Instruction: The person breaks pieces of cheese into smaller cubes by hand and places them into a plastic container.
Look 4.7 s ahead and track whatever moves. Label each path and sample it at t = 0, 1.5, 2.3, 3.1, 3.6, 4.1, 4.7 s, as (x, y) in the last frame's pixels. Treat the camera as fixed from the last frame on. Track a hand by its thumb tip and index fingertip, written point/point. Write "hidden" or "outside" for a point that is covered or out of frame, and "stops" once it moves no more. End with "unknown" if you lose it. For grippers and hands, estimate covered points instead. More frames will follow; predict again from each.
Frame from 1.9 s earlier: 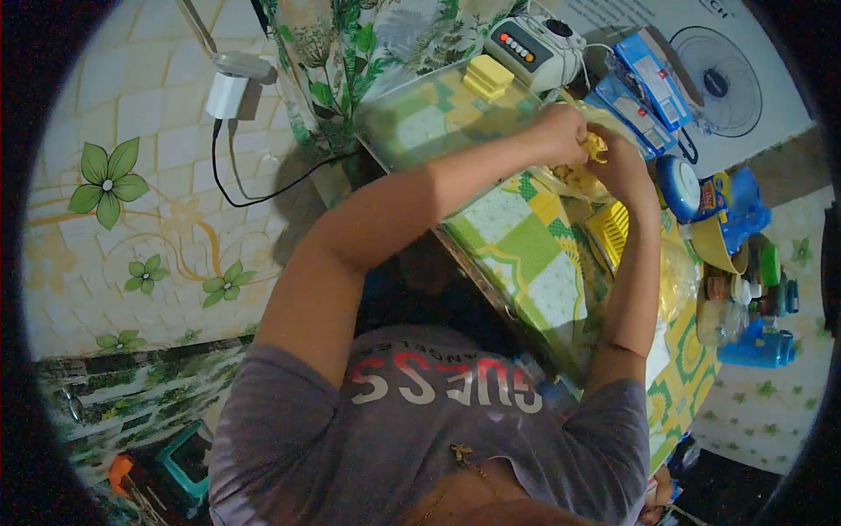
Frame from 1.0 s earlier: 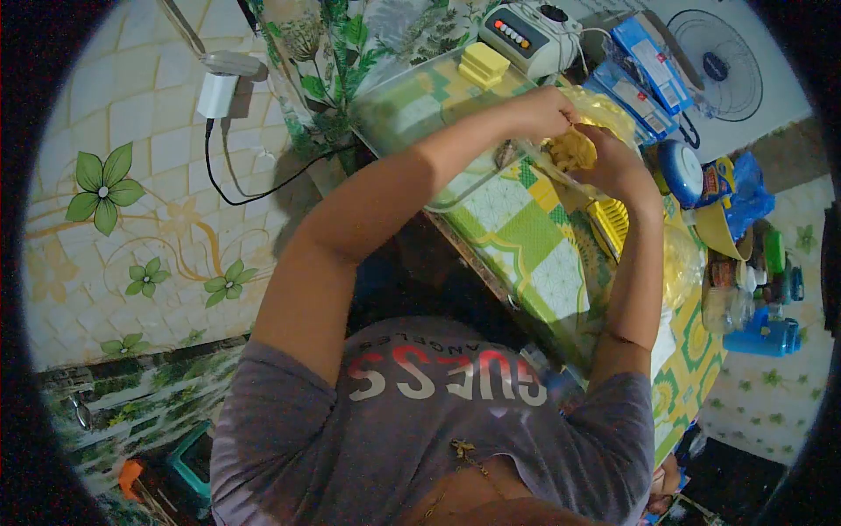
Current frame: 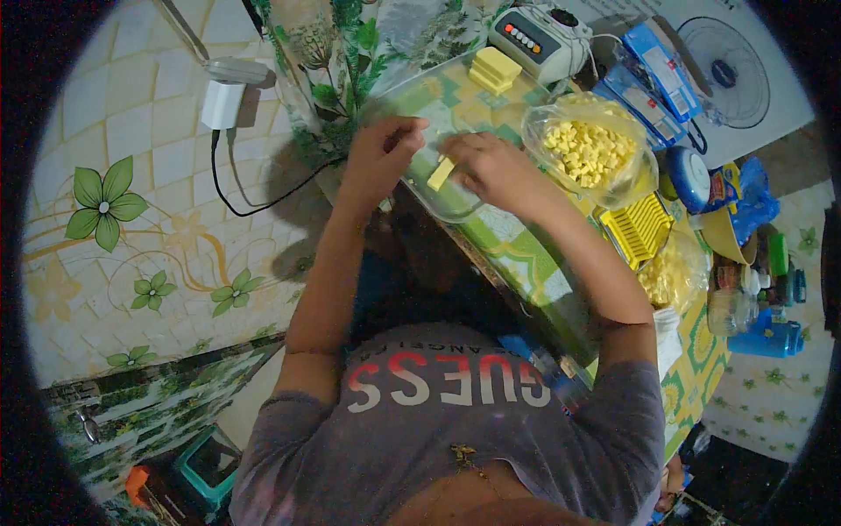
thin yellow cheese stick: (440, 172) (469, 150) (466, 148) (463, 139) (464, 149) stops
left hand: (420, 137)/(423, 128) (445, 173)/(440, 171) (432, 146)/(442, 162) (436, 163)/(440, 153) (418, 138)/(436, 133) (433, 149)/(449, 144) (443, 152)/(450, 145)
right hand: (463, 176)/(447, 152) (463, 163)/(457, 137) (464, 159)/(460, 139) (471, 146)/(456, 126) (464, 156)/(454, 138) stops

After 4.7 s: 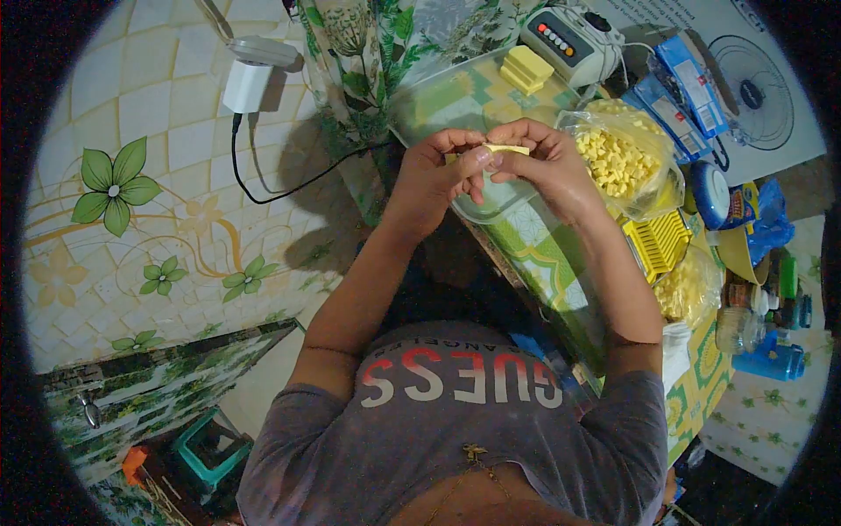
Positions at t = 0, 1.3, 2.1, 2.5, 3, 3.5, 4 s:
thin yellow cheese stick: (506, 149) (501, 147) (500, 145) (496, 141) (492, 146) (489, 146) (485, 146)
left hand: (480, 152)/(485, 145) (469, 148)/(482, 143) (479, 150)/(483, 140) (454, 140)/(470, 134) (479, 148)/(482, 142) (454, 140)/(471, 136) (475, 148)/(483, 143)

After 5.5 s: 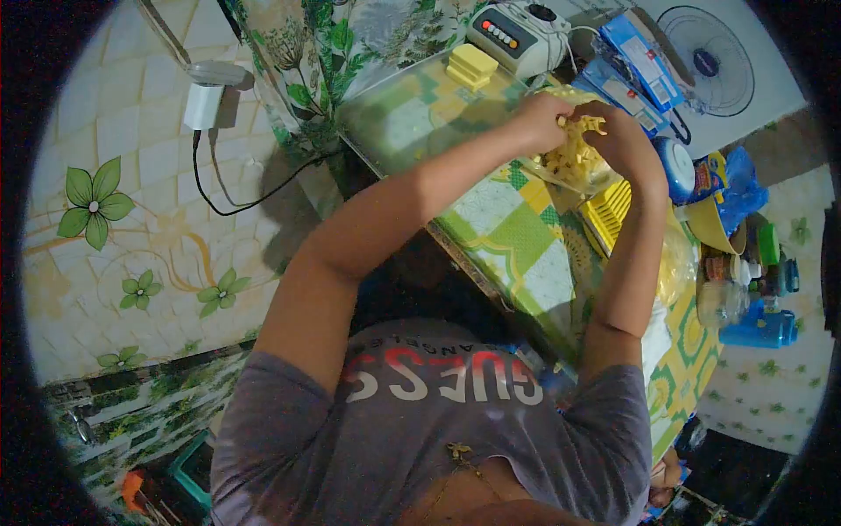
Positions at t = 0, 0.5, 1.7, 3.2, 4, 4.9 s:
yellow cheese slab: (474, 62) (474, 62) (464, 59) (431, 116) (422, 132) (423, 116)
left hand: (561, 131)/(569, 120) (554, 128)/(563, 118) (393, 125)/(394, 121) (415, 155)/(418, 122) (400, 139)/(407, 128) (410, 154)/(415, 134)
right hand: (592, 134)/(580, 111) (591, 133)/(577, 109) (468, 73)/(479, 47) (436, 147)/(442, 97) (434, 147)/(433, 103) (433, 146)/(441, 80)

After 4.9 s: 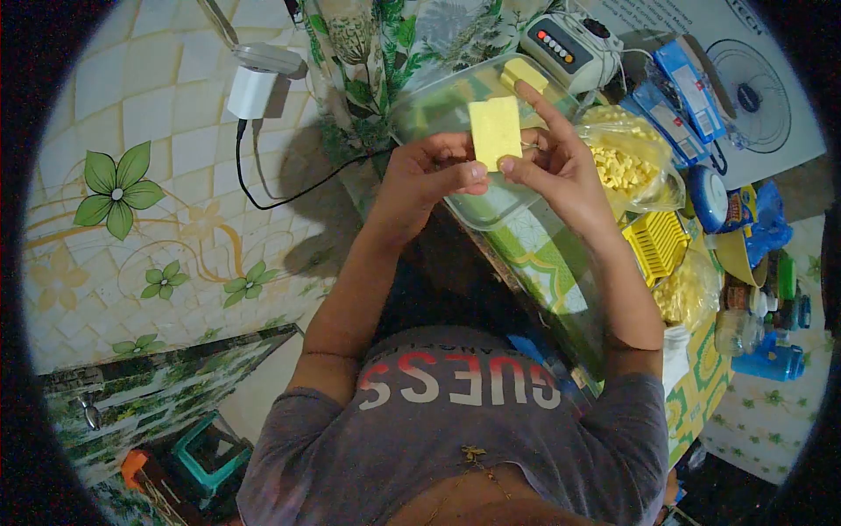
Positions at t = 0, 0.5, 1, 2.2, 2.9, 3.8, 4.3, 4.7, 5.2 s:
yellow cheese slab: (495, 133) (495, 137) (486, 149) (491, 157) (491, 158) (503, 178) (490, 190) stops
thick yellow cheese strip: hidden hidden hidden hidden hidden (446, 147) (478, 153) (498, 152) (506, 163)
left hand: (480, 171)/(482, 148) (480, 172)/(487, 148) (470, 162)/(478, 144) (468, 156)/(469, 130) (471, 166)/(472, 129) (423, 131)/(431, 114) (465, 153)/(464, 120) (467, 165)/(464, 148) (470, 175)/(475, 162)
right hand: (507, 167)/(516, 98) (510, 168)/(511, 99) (510, 179)/(498, 113) (504, 166)/(496, 117) (504, 163)/(494, 120) (517, 183)/(515, 162) (489, 169)/(484, 146) (507, 163)/(506, 143) (502, 171)/(492, 152)

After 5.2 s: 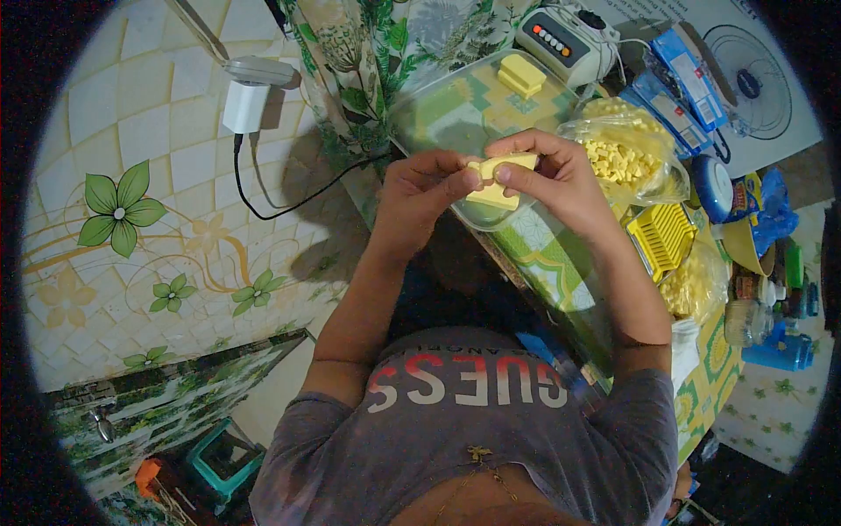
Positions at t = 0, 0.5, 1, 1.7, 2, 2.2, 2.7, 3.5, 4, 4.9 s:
thick yellow cheese strip: (506, 163) (519, 134) (511, 136) (500, 139) (496, 140) (495, 143) (490, 134) (484, 127) (487, 125) (474, 138)
left hand: (470, 177)/(474, 163) (433, 153)/(442, 144) (436, 160)/(440, 149) (434, 156)/(431, 146) (442, 159)/(440, 144) (453, 158)/(451, 144) (456, 161)/(461, 149) (442, 152)/(460, 155) (446, 152)/(460, 158) (615, 147)/(605, 140)
right hand: (502, 172)/(491, 153) (527, 139)/(517, 121) (497, 162)/(481, 148) (484, 152)/(480, 144) (479, 144)/(476, 142) (476, 146)/(471, 148) (475, 148)/(476, 146) (471, 165)/(466, 141) (472, 174)/(464, 138) (474, 150)/(468, 127)

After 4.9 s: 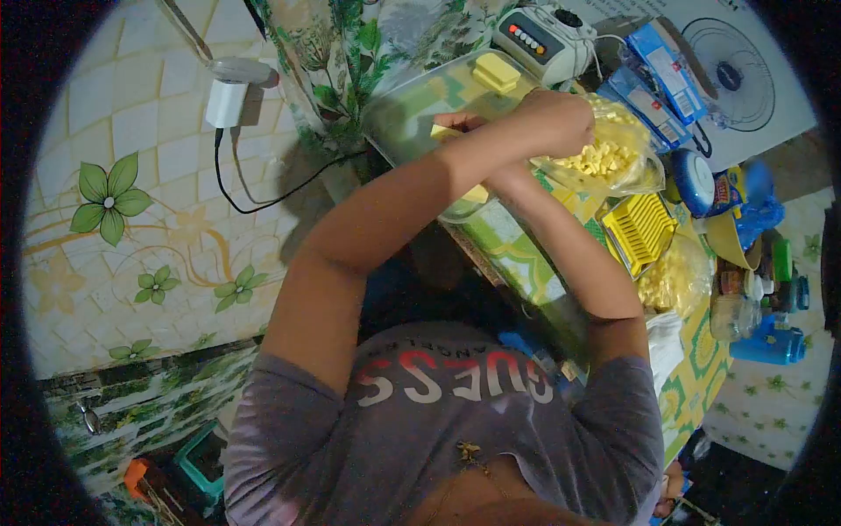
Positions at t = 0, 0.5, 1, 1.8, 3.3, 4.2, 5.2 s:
thick yellow cheese strip: (444, 133) (447, 129) hidden hidden (482, 108) (478, 107) (477, 114)
clear plastic container: (440, 112) (440, 112) (474, 134) (477, 137) (457, 145) stops
left hand: (585, 137)/(575, 132) (585, 118)/(585, 110) (515, 109)/(529, 104) (504, 121)/(502, 116) (454, 113)/(454, 101) (453, 119)/(438, 108) (442, 128)/(441, 119)
right hand: (444, 144)/(438, 122) (450, 136)/(443, 121) (435, 182)/(420, 171) (429, 188)/(417, 173) (470, 113)/(470, 97) (472, 117)/(471, 95) (472, 126)/(462, 103)

